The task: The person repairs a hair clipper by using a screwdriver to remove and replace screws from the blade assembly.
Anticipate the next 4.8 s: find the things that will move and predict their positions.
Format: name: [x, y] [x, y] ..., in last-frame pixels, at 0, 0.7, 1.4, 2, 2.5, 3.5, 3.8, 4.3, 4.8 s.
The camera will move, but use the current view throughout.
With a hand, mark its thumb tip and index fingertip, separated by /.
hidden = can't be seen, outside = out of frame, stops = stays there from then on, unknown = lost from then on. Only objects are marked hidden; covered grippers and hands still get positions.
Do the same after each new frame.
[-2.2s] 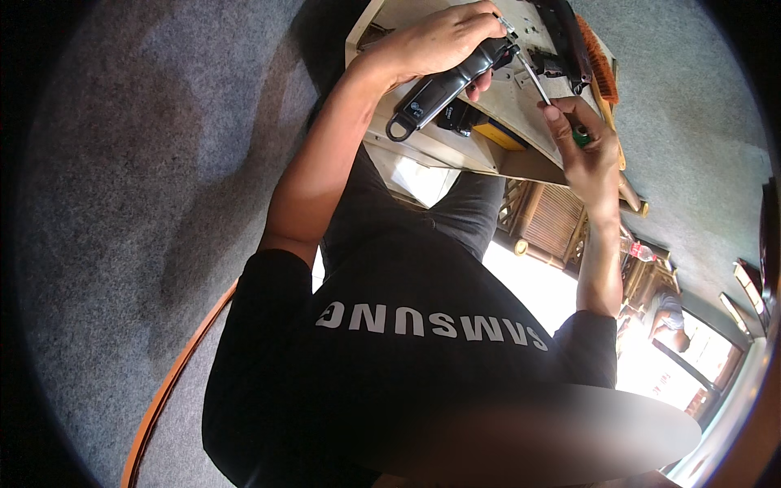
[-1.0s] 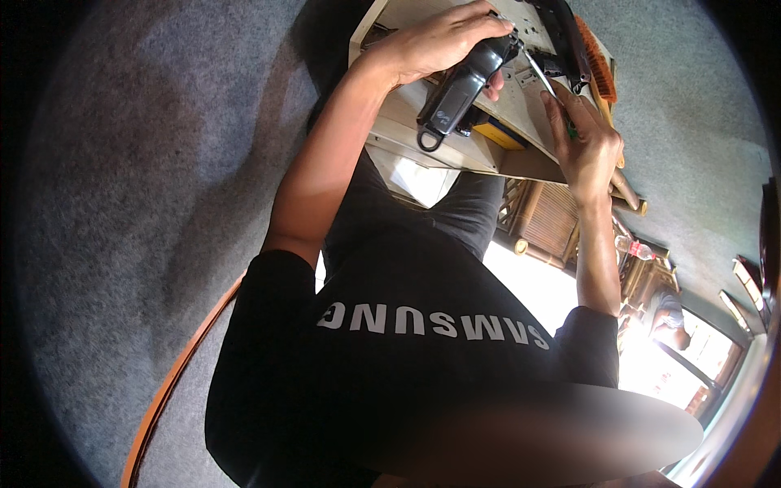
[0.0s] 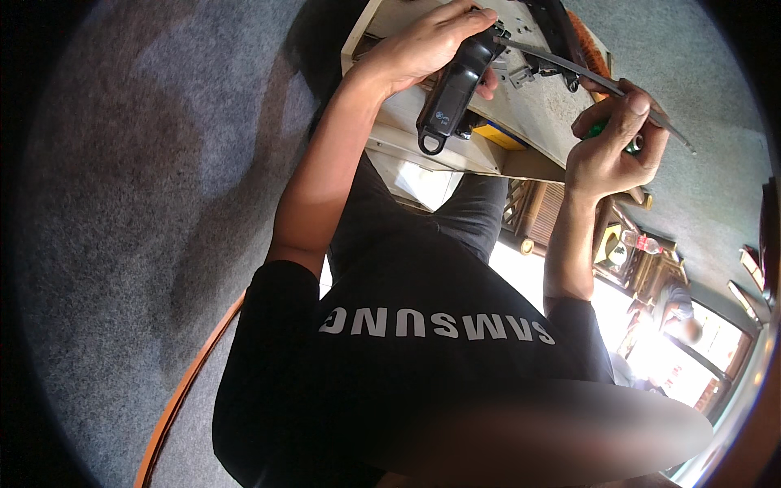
metal screwdriver shaft: [605, 83] [570, 112] [559, 113] [527, 115] [583, 122] [586, 106] [544, 113] [580, 111] [594, 94]
green screwdriver handle: [610, 137] [579, 149] hidden hidden [572, 148] [578, 139] [576, 139] [571, 137] [601, 127]
left hand: [490, 12]/[501, 29] [487, 18]/[498, 32] [493, 24]/[495, 32] [488, 21]/[489, 21] [484, 24]/[487, 25] [492, 36]/[499, 31] [484, 34]/[486, 37] [480, 22]/[485, 25] [487, 40]/[496, 43]
right hand: [641, 98]/[621, 83] [555, 102]/[554, 100] [565, 110]/[536, 116] [517, 114]/[519, 118] [591, 114]/[551, 129] [580, 98]/[561, 120] [535, 106]/[535, 118] [584, 98]/[556, 130] [599, 80]/[588, 125]

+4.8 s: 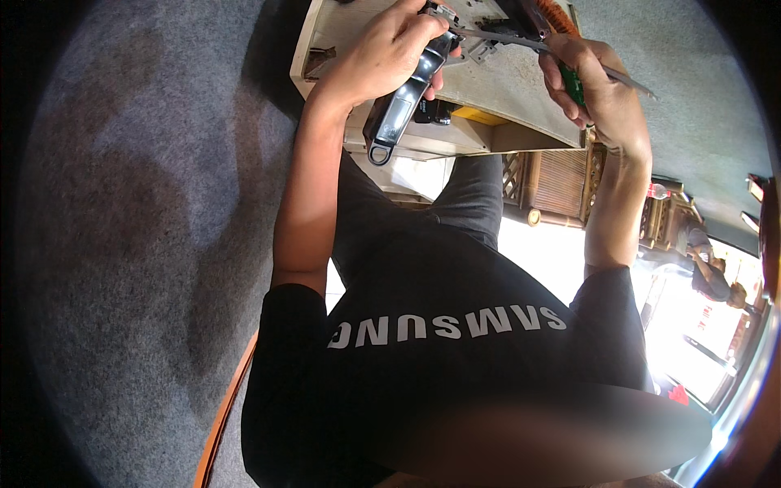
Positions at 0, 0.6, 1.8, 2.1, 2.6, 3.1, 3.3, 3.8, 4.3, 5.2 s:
black hair clipper: [410, 88] [416, 81] [401, 80] [401, 80] [402, 80] [402, 83] [396, 82] [395, 84] stops
metal screwdriver shaft: [556, 51] [510, 85] [533, 85] [556, 91] [597, 86] [574, 96] [535, 104] [502, 95] [499, 95] [498, 102]
green screwdriver handle: [572, 85] hidden [540, 127] [554, 127] [574, 129] [552, 155] [548, 133] [539, 126] stops
left hand: [432, 23]/[444, 25] [420, 8]/[427, 10] [420, 9]/[446, 16] [421, 9]/[447, 17] [422, 12]/[447, 18] [420, 8]/[440, 17] [422, 7]/[434, 20] [422, 9]/[435, 25] [424, 10]/[439, 26] [434, 20]/[451, 39]
right hand: [558, 36]/[558, 86] [495, 75]/[504, 88] [540, 86]/[515, 95] [568, 93]/[522, 77] [594, 75]/[569, 53] [582, 91]/[548, 136] [518, 104]/[492, 100] [500, 105]/[484, 84] [498, 104]/[481, 88] [500, 111]/[477, 107]

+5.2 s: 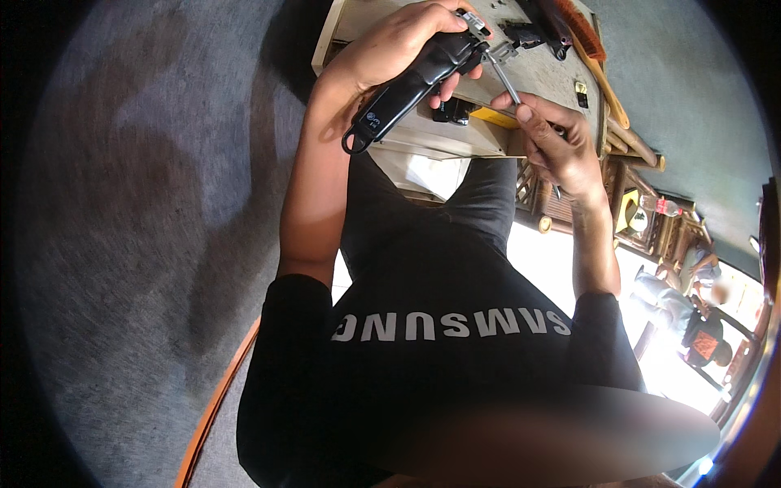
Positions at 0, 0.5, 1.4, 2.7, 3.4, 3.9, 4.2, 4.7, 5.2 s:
black hair clipper: [412, 83] [423, 90] [426, 91] [422, 93] [421, 90] [456, 147] [485, 173] [504, 192] [505, 189]
metal screwdriver shaft: [519, 105] [543, 116] [542, 117] [529, 113] [502, 70] [521, 163] [539, 181] [555, 214] [558, 195]
green screwdriver handle: [558, 132] [551, 151] [545, 138] [547, 100] [534, 107] [532, 132] [554, 146] [543, 187] [571, 156]
left hand: [459, 18]/[475, 38] [469, 22]/[473, 41] [473, 23]/[481, 42] [470, 18]/[475, 36] [465, 17]/[474, 36] [491, 64]/[488, 81] [489, 102]/[505, 97] [509, 128]/[520, 110] [516, 123]/[524, 109]
right hand: [520, 113]/[497, 108] [543, 88]/[506, 86] [532, 75]/[516, 84] [502, 79]/[497, 78] [501, 76]/[506, 62] [489, 114]/[484, 116] [522, 123]/[510, 126] [542, 129]/[525, 149] [543, 139]/[531, 145]

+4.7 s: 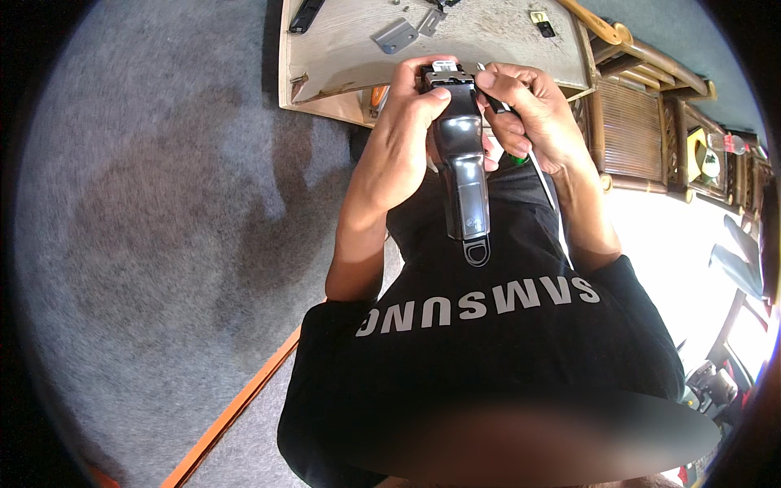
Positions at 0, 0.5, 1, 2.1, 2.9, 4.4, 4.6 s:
black hair clipper: [461, 156] [459, 153] [469, 158] [464, 156] [464, 159] [425, 140] [384, 126]
metal screwdriver shaft: [537, 166] [533, 143] [528, 86] [549, 152] [546, 138] [550, 127] [566, 106]
green screwdriver handle: [512, 139] [533, 94] [547, 94] [547, 93] [548, 85] [550, 112] [572, 104]
left hand: [431, 94]/[457, 69] [434, 86]/[460, 66] [436, 78]/[461, 68] [427, 78]/[449, 71] [439, 82]/[456, 73] [388, 58]/[449, 55] [355, 46]/[427, 38]
right hand: [483, 78]/[480, 104] [487, 87]/[485, 99] [488, 83]/[488, 62] [490, 89]/[486, 88] [496, 85]/[489, 79] [531, 63]/[511, 65] [566, 42]/[534, 49]

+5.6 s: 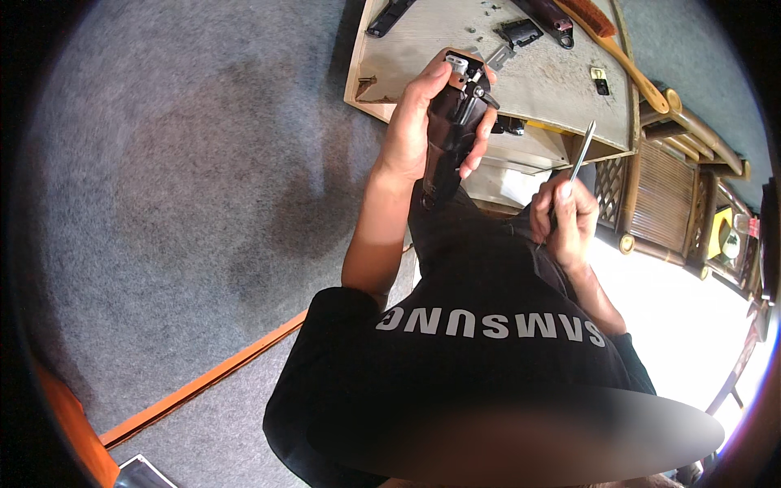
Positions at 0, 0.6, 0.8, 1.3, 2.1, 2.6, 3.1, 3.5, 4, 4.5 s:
black hair clipper: [451, 124] [454, 129] [455, 132] [448, 122] [444, 138] [449, 141] [462, 141] [465, 140] [448, 133] [467, 134]
metal screwdriver shaft: [574, 174] [536, 161] [534, 164] [571, 170] [632, 179] [602, 187] [603, 182] [597, 177] [622, 155] [520, 148]
green screwdriver handle: [554, 217] [554, 196] [562, 198] [604, 200] [627, 195] [601, 202] [602, 195] [630, 213] [613, 171] [555, 186]
left hand: [431, 60]/[488, 81] [435, 77]/[474, 83] [441, 87]/[469, 81] [453, 134]/[447, 88] [439, 157]/[447, 111] [446, 164]/[445, 113] [461, 162]/[457, 119] [467, 162]/[457, 118] [408, 75]/[464, 101] [420, 69]/[465, 66]
right hand: [564, 186]/[538, 209] [531, 168]/[519, 193] [536, 174]/[520, 183] [573, 182]/[560, 151] [670, 178]/[644, 157] [637, 225]/[619, 176] [628, 199]/[613, 164] [613, 190]/[605, 152] [658, 127]/[616, 138] [511, 163]/[498, 173]

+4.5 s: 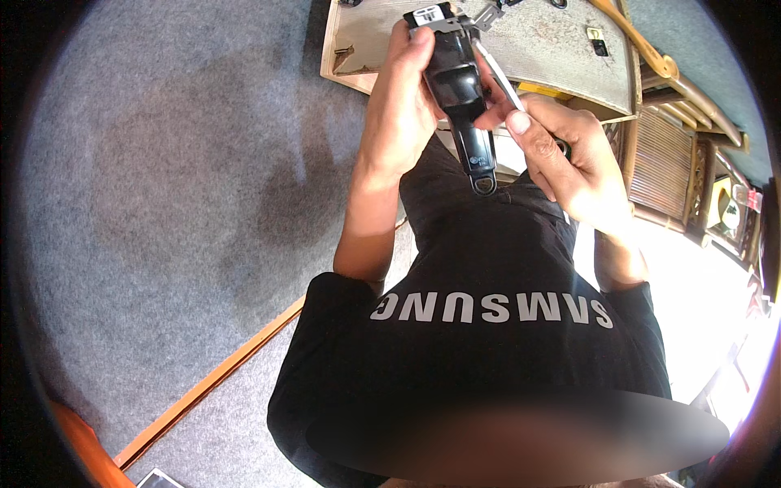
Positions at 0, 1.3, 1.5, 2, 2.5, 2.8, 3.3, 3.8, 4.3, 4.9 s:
black hair clipper: [459, 95] [466, 113] [467, 112] [474, 114] [468, 113] [472, 113] [473, 116] [483, 116] [470, 114] [475, 115]
metal screwdriver shaft: [519, 107] [552, 102] [555, 95] [592, 101] [514, 93] [586, 79] [515, 79] [537, 79] [583, 85] [597, 97]
green screwdriver handle: [560, 149] [576, 150] [583, 147] [590, 125] [585, 116] [581, 111] [555, 128] [579, 122] [612, 133] [587, 117]
left hand: [402, 27]/[452, 23] [435, 35]/[476, 65] [439, 36]/[475, 60] [455, 44]/[467, 64] [446, 32]/[453, 57] [450, 42]/[468, 64] [451, 40]/[465, 64] [465, 45]/[474, 66] [449, 34]/[463, 62] [454, 39]/[472, 66]
right hand: [511, 123]/[495, 136] [642, 207]/[614, 145] [648, 198]/[617, 133] [665, 161]/[619, 106] [532, 151]/[524, 137] [662, 114]/[612, 78] [594, 133]/[574, 116] [628, 147]/[595, 106] [687, 172]/[647, 120] [664, 146]/[617, 97]

